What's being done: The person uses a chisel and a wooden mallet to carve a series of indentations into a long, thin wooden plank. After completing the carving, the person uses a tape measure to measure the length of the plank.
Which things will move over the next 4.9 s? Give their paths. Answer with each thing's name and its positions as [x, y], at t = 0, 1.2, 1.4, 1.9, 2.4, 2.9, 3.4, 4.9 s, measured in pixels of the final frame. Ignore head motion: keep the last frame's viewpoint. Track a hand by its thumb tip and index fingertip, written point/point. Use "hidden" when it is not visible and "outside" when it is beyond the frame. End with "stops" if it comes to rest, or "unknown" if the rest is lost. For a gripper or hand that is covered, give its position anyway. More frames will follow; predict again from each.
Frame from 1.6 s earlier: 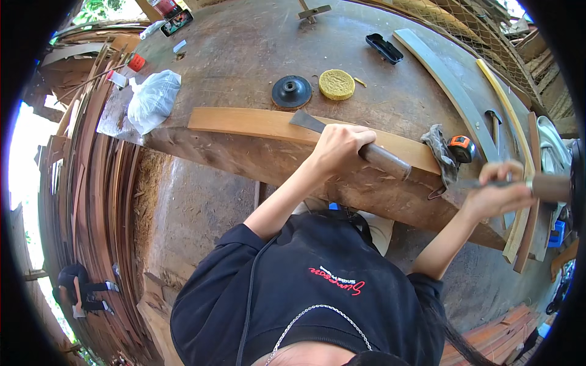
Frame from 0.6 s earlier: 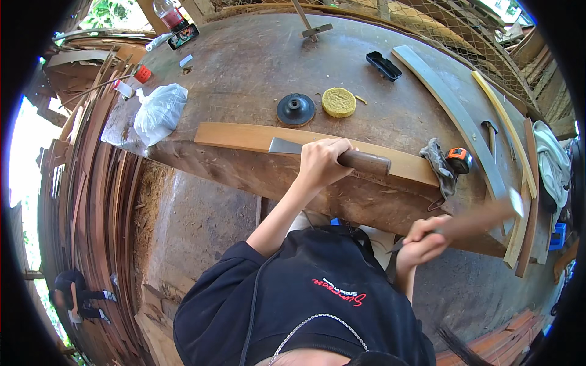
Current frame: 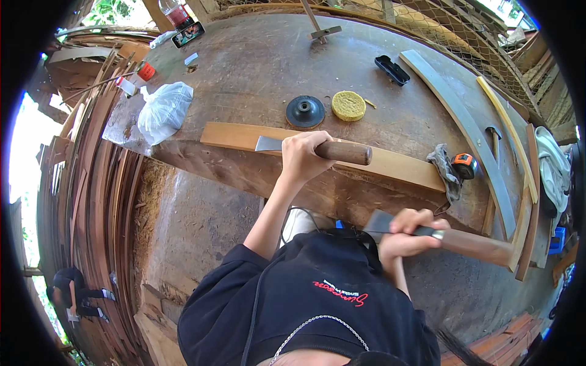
wide chisel with wooden handle: [316, 148] [265, 134] [254, 132] [245, 130] [232, 123] [404, 188] [400, 176] [376, 156]
wide chisel with long wooden handle: [438, 237] [329, 182] [415, 197] [386, 171] [379, 173] [474, 222] [506, 271] [423, 216]
left hand: [333, 150]/[331, 144] [282, 129]/[278, 129] [269, 127]/[266, 126] [260, 125]/[256, 124] [249, 110]/[247, 115] [416, 199]/[419, 190] [417, 186]/[419, 176] [388, 163]/[391, 154]
right hand: [442, 247]/[432, 217] [326, 193]/[327, 193] [411, 204]/[400, 181] [379, 173]/[371, 172] [373, 174]/[368, 176] [474, 220]/[469, 214] [516, 275]/[510, 255] [422, 219]/[411, 214]

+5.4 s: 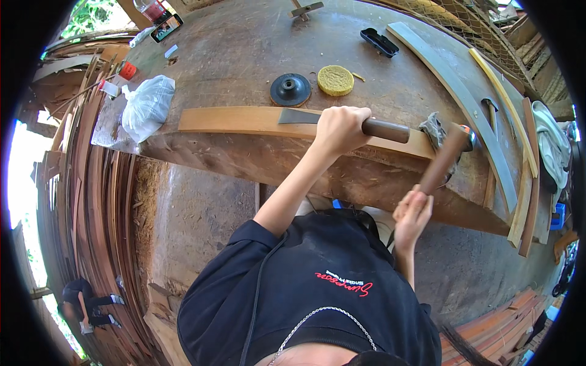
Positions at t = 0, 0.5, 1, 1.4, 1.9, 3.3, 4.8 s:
wide chisel with wooden handle: [348, 124] [320, 114] [285, 107] [269, 105] [253, 100] [215, 105] [288, 123]
wide chisel with long wooden handle: [425, 190] [409, 177] [393, 163] [332, 156] [341, 139] [349, 134] [446, 192]
left hand: [373, 123]/[363, 123] [343, 115]/[339, 111] [304, 104]/[301, 100] [292, 101]/[288, 99] [269, 95]/[266, 90] [232, 98]/[227, 96] [313, 116]/[302, 120]
right hand: [424, 192]/[413, 187] [408, 183]/[398, 174] [387, 166]/[379, 168] [327, 162]/[330, 165] [320, 153]/[321, 157] [341, 139]/[326, 134] [446, 199]/[425, 184]

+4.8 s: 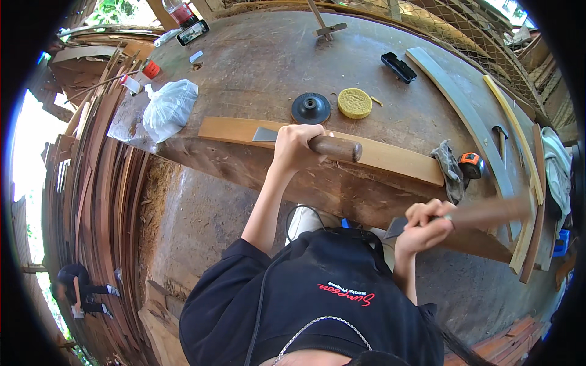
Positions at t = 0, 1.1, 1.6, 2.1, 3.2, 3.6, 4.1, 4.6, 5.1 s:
wide chisel with wooden handle: [308, 142] [265, 131] [254, 128] [244, 127] [208, 126] [279, 143] [358, 157] [346, 145] [318, 135]
wide chisel with long wooden handle: [451, 219] [362, 190] [335, 182] [322, 176] [285, 165] [392, 161] [482, 221] [421, 208] [442, 199]
left hand: [332, 137]/[321, 140] [287, 121]/[278, 127] [273, 118]/[265, 123] [263, 115]/[254, 122] [222, 116]/[216, 121] [300, 143]/[300, 135] [382, 159]/[370, 159] [363, 153]/[360, 146] [340, 135]/[334, 133]
right hand: [451, 225]/[433, 210] [354, 203]/[345, 194] [326, 199]/[323, 189] [315, 190]/[316, 184] [279, 169]/[286, 166] [388, 161]/[376, 164] [492, 222]/[472, 210] [418, 215]/[408, 211] [441, 203]/[423, 201]

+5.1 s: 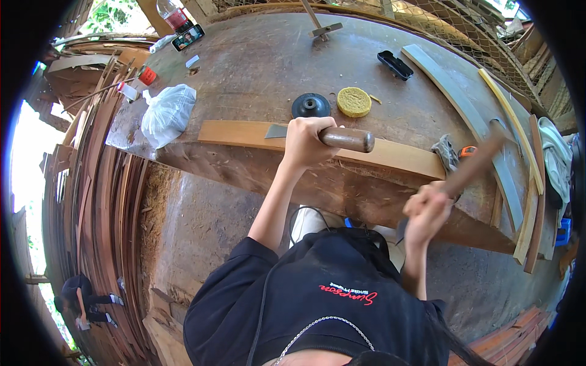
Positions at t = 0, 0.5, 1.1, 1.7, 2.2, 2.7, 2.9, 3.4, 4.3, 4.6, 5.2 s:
wide chisel with wooden handle: [319, 135] [299, 132] [279, 132] [262, 126] [253, 124] [245, 123] [239, 123] [204, 114] [358, 155] [356, 154] [352, 151]
wide chisel with long wooden handle: [445, 192] [453, 194] [429, 193] [347, 167] [369, 183] [368, 173] [300, 177] [319, 163] [497, 216] [494, 236] [406, 203]
left hand: [341, 134]/[334, 132] [322, 127]/[314, 130] [294, 128]/[292, 127] [273, 123]/[272, 119] [266, 122]/[265, 119] [257, 120]/[254, 118] [254, 119]/[249, 118] [219, 110]/[216, 112] [381, 156]/[370, 155] [376, 158]/[371, 152] [371, 158]/[370, 149]
right hand: [444, 196]/[426, 196] [449, 203]/[428, 190] [424, 200]/[406, 178] [344, 186]/[341, 182] [339, 179]/[338, 175] [341, 168]/[338, 166] [296, 183]/[305, 178] [312, 164]/[314, 163] [508, 217]/[488, 206] [499, 245]/[482, 221] [401, 214]/[400, 211]

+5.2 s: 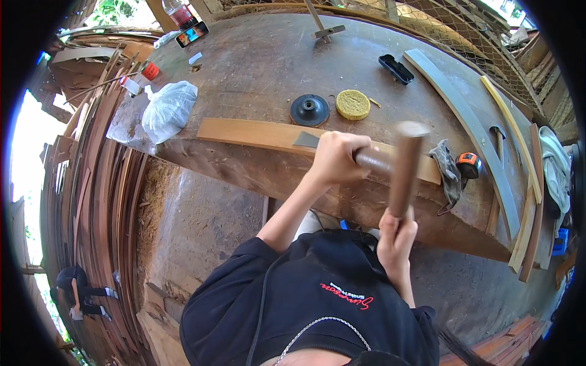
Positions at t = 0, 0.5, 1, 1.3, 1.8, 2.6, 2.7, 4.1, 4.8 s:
wide chisel with wooden handle: [348, 154] [335, 144] [312, 137] [310, 137] [285, 131] [252, 131] [257, 128] [194, 128] [469, 197]
wide chisel with long wooden handle: [399, 207] [399, 206] [396, 199] [406, 199] [362, 173] [405, 184] [390, 202] [406, 184] [508, 286]
left hand: [366, 160]/[366, 152] [352, 149]/[349, 144] [332, 140]/[330, 135] [323, 138]/[321, 135] [297, 128]/[295, 125] [268, 129]/[266, 125] [269, 127]/[268, 123] [219, 100]/[221, 116] [478, 204]/[479, 197]
right hand: [394, 217]/[393, 215] [396, 210]/[392, 212] [391, 203]/[387, 197] [399, 203]/[386, 201] [357, 193]/[350, 185] [396, 193]/[382, 176] [375, 205]/[365, 183] [400, 184]/[391, 185] [516, 286]/[504, 276]

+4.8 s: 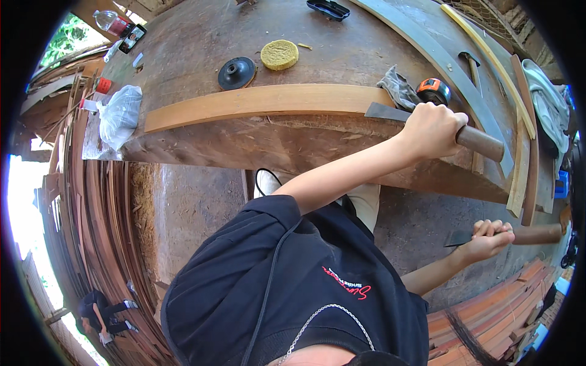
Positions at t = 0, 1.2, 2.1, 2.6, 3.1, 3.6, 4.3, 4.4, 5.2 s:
wide chisel with wooden handle: [441, 129] [390, 84] [332, 83] [285, 82] [245, 84] [219, 90] [389, 94] [429, 111] [385, 103]
wide chisel with long wooden handle: [508, 236] [503, 198] [492, 175] [459, 133] [440, 116] [387, 96] [461, 144] [484, 169] [487, 179]
left hand: [454, 137]/[454, 128] [412, 88]/[404, 83] [352, 81]/[347, 78] [307, 77]/[300, 76] [262, 76]/[258, 74] [234, 82]/[230, 81] [400, 98]/[405, 81] [440, 121]/[443, 109] [404, 106]/[402, 101]
right hand: [517, 237]/[502, 224] [514, 206]/[494, 186] [505, 171]/[482, 162] [466, 129]/[438, 131] [451, 109]/[417, 106] [390, 87]/[361, 99] [467, 141]/[448, 148] [491, 167]/[471, 168] [490, 178]/[475, 179]

